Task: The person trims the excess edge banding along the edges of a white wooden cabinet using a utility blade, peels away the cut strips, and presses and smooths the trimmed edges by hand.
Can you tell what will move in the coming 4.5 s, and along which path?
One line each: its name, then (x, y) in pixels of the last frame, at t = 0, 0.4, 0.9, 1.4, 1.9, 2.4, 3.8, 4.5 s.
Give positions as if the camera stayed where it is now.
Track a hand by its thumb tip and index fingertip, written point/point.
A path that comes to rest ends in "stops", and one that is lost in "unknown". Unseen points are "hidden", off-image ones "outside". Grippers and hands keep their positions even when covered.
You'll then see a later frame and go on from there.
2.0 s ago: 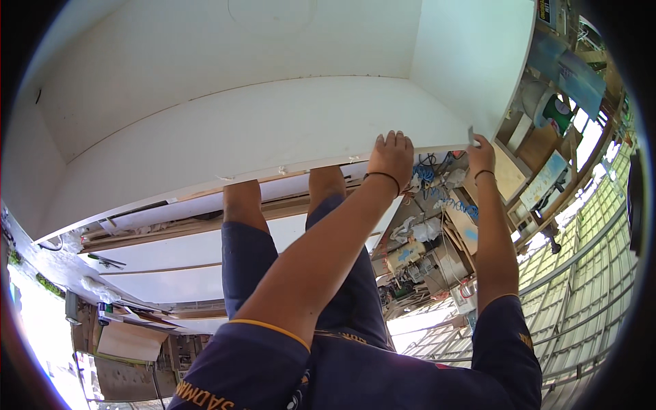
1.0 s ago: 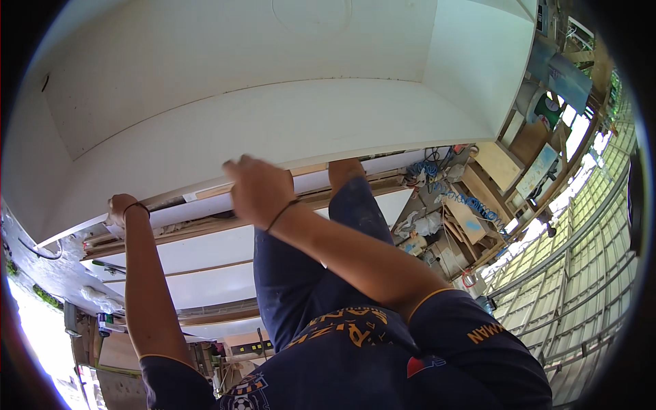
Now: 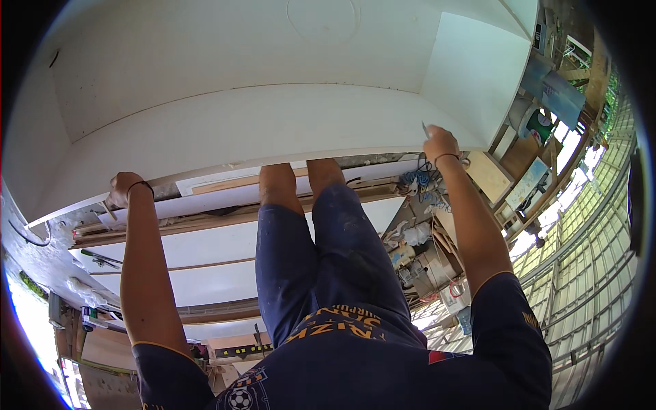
utility blade: (425, 130) (222, 169) (345, 138) (412, 135) (416, 131) (195, 151) (248, 149) (186, 161)
left hand: (125, 183)/(121, 185) (127, 184)/(122, 186) (127, 183)/(122, 184) (124, 181)/(121, 183) (128, 178)/(124, 182) (124, 184)/(123, 197) (80, 200)/(84, 209) (82, 202)/(84, 211)
right hand: (403, 136)/(399, 126) (270, 164)/(265, 148) (339, 153)/(340, 136) (408, 145)/(406, 135) (416, 141)/(413, 132) (211, 172)/(207, 157) (246, 164)/(245, 146) (189, 179)/(190, 163)

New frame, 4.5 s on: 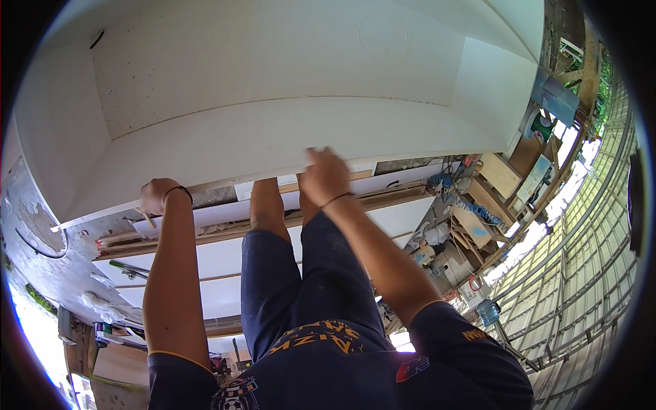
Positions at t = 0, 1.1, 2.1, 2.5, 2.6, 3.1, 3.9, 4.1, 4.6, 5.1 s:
utility blade: (308, 153) (446, 139) (155, 179) (373, 149) (343, 150) (209, 140) (262, 141) (355, 151) (303, 139) (157, 191)
left hand: (150, 194)/(149, 206) (145, 198)/(142, 201) (84, 194)/(72, 208) (45, 154)/(33, 157) (42, 156)/(33, 157) stops
right hand: (312, 169)/(309, 155) (454, 152)/(455, 142) (170, 187)/(169, 176) (368, 161)/(373, 147) (336, 164)/(342, 149) (215, 164)/(214, 145) (267, 160)/(266, 143) (353, 163)/(352, 148) (304, 155)/(302, 140) (176, 198)/(172, 185)

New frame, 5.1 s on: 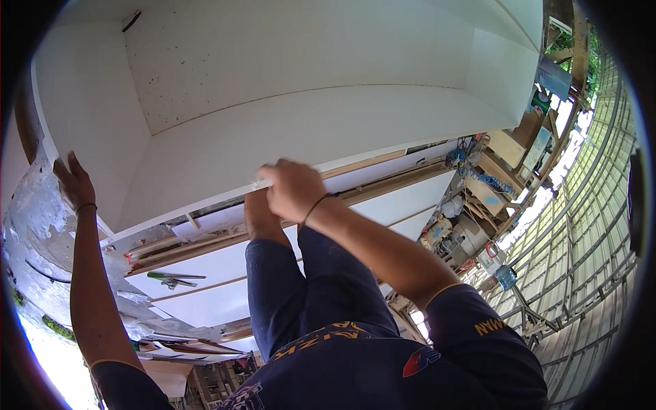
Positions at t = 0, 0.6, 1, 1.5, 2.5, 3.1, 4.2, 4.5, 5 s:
utility blade: (260, 173) (206, 186) (419, 134) (207, 182) (145, 210) (136, 213) (132, 218) (274, 153) (334, 150)
left hand: (71, 153)/(60, 157) (75, 148)/(64, 152) (76, 144)/(65, 150) (83, 138)/(73, 142) (68, 113)/(62, 110) (70, 113)/(64, 109) (77, 113)/(65, 112) (72, 114)/(61, 114) (71, 115)/(64, 117)
right hand: (290, 177)/(278, 165) (227, 200)/(221, 189) (419, 144)/(415, 133) (213, 197)/(212, 183) (153, 223)/(155, 205) (149, 227)/(148, 211) (140, 235)/(141, 221) (279, 169)/(279, 154) (333, 162)/(335, 147)

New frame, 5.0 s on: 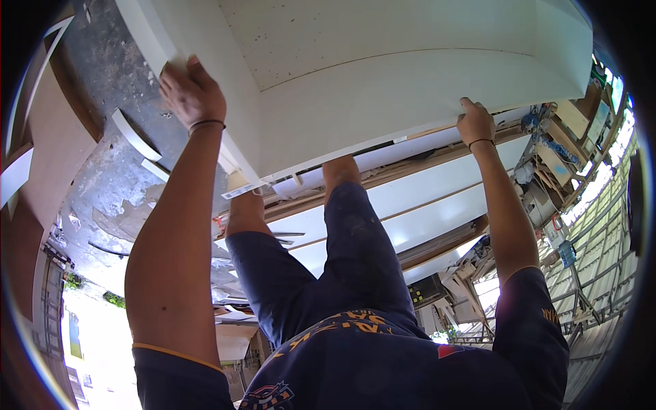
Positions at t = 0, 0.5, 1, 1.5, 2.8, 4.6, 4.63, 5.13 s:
utility blade: (461, 104) (277, 166) (330, 145) (386, 128) (277, 161) (285, 161) (286, 165) (319, 145)
left hand: (197, 56)/(178, 62) (214, 38)/(182, 43) (194, 22)/(166, 20) (201, 18)/(172, 14) (198, 23)/(169, 19) (202, 20)/(173, 13) stops
right hand: (462, 114)/(461, 101) (280, 177)/(284, 163) (328, 159)/(329, 142) (378, 142)/(380, 127) (293, 170)/(295, 156) (297, 167)/(301, 163) (286, 171)/(290, 169) (323, 159)/(327, 152)

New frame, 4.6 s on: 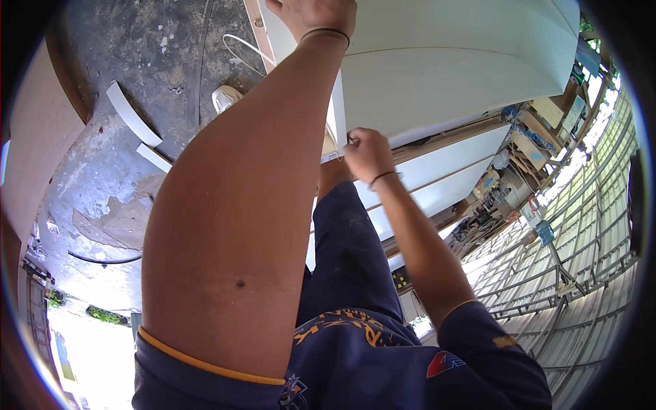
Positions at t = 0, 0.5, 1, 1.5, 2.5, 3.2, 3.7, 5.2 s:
utility blade: (351, 138) (387, 121) (417, 123) (441, 134) (406, 117) (421, 120) (466, 101) (416, 112)
left hand: outside outside (360, 93)/(370, 61) (356, 131)/(348, 127) (317, 6)/outside outside outside outside
right hand: (353, 144)/(353, 143) (392, 134)/(392, 128) (414, 137)/(411, 132) (437, 144)/(436, 137) (415, 132)/(409, 119) (430, 135)/(421, 124) (471, 113)/(464, 104) (418, 122)/(415, 122)

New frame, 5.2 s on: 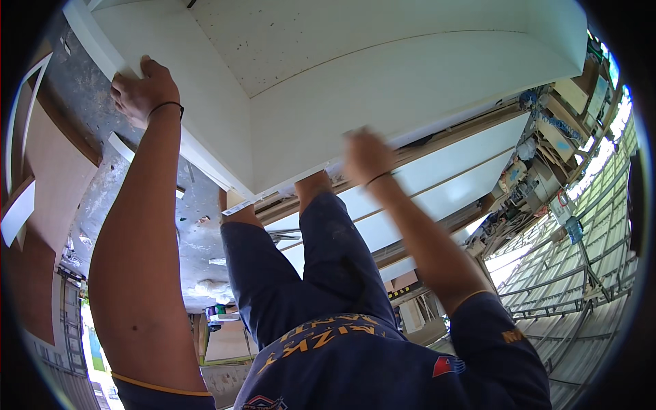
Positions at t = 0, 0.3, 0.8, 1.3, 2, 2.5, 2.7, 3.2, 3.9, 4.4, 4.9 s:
utility blade: (350, 134) (389, 110) (431, 95) (462, 92) (297, 158) (321, 111) (326, 102) (314, 103) (315, 116) (295, 169) (259, 190)
thin white edge banding strip: hidden hidden hidden hidden (147, 154) (129, 190) (129, 173) (129, 173) hidden hidden hidden
left hand: (147, 57)/(120, 77) (150, 56)/(122, 74) (150, 54)/(122, 74) (141, 56)/(116, 79) (231, 184)/(225, 167) (195, 205)/(194, 193) (232, 210)/(236, 193) (258, 183)/(259, 181) outside outside unknown
right hand: (351, 147)/(352, 145) (391, 122)/(389, 113) (437, 109)/(433, 93) (465, 106)/(465, 92) (295, 174)/(301, 161) (326, 127)/(328, 114) (328, 119)/(330, 109) (317, 122)/(320, 111) (315, 129)/(317, 119) (291, 186)/(296, 173) (255, 202)/(261, 191)

